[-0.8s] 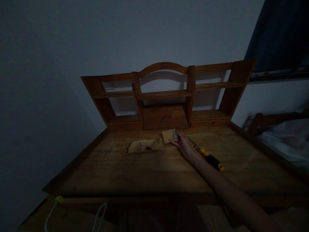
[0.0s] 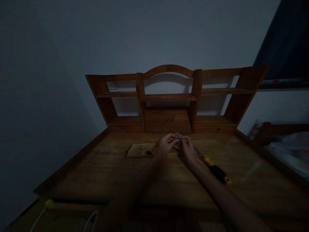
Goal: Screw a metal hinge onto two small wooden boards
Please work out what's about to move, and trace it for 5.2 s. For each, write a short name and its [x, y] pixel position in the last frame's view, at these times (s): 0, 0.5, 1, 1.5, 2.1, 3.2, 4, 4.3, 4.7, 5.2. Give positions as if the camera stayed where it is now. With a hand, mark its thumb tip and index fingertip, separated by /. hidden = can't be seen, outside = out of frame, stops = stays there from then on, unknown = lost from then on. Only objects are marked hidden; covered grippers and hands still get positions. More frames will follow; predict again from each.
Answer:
metal hinge: [179, 136] [175, 135] stops
left hand: [179, 139]/[176, 139] [176, 144]/[177, 142] [174, 143]/[174, 140] [173, 141]/[172, 140] [174, 141]/[174, 139] [174, 140]/[175, 138] [173, 141]/[172, 141] [172, 139]/[173, 139] [170, 137]/[173, 139] [174, 140]/[175, 139]
right hand: [181, 138]/[181, 140] [179, 139]/[178, 134] [176, 143]/[177, 131] [175, 142]/[174, 134] stops

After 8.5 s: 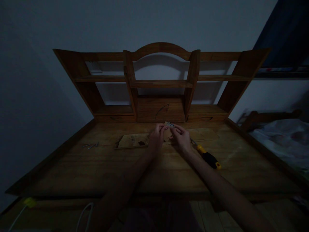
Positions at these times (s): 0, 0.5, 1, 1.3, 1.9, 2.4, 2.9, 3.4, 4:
left hand: [164, 127]/[165, 127] [163, 127]/[165, 125] [166, 128]/[168, 124] [164, 128]/[168, 122] [168, 130]/[170, 129] [170, 131]/[170, 130] [168, 130]/[170, 129] stops

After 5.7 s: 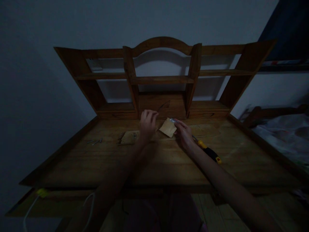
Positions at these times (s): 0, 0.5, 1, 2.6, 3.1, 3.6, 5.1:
small square wooden board: [168, 128] [169, 128] [168, 130] hidden hidden [90, 133] [91, 134]
metal hinge: [173, 121] [174, 121] [173, 121] [170, 124] [170, 124] [168, 124] [164, 128]
right hand: [176, 123]/[174, 119] [176, 123]/[174, 119] [175, 123]/[172, 121] [174, 124]/[172, 123] [173, 125]/[172, 123] [172, 126]/[171, 123] [168, 128]/[168, 126]

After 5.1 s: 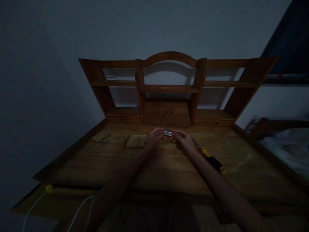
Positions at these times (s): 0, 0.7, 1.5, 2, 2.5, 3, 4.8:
metal hinge: [168, 134] [169, 134] [169, 134] [169, 135] [170, 135] [169, 135] [87, 142]
left hand: [166, 133]/[164, 131] [167, 134]/[165, 132] [167, 132]/[165, 133] [168, 133]/[166, 134] [169, 136]/[167, 133] [168, 135]/[167, 132] [88, 143]/[86, 142]

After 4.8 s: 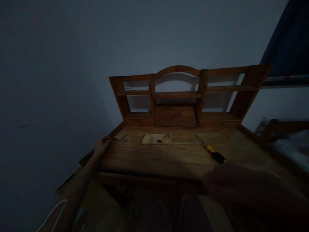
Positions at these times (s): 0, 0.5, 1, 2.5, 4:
metal hinge: [110, 140] [114, 141] [117, 141] [117, 141] hidden
long wooden plank: [170, 139] [170, 139] [170, 139] [145, 170] [111, 142]
yellow and black screwdriver: [213, 152] [213, 152] [213, 152] [134, 133] [134, 133]
left hand: [112, 140]/[111, 139] [120, 135]/[120, 135] [171, 145]/[169, 133] [150, 184]/[149, 156] [117, 143]/[109, 137]

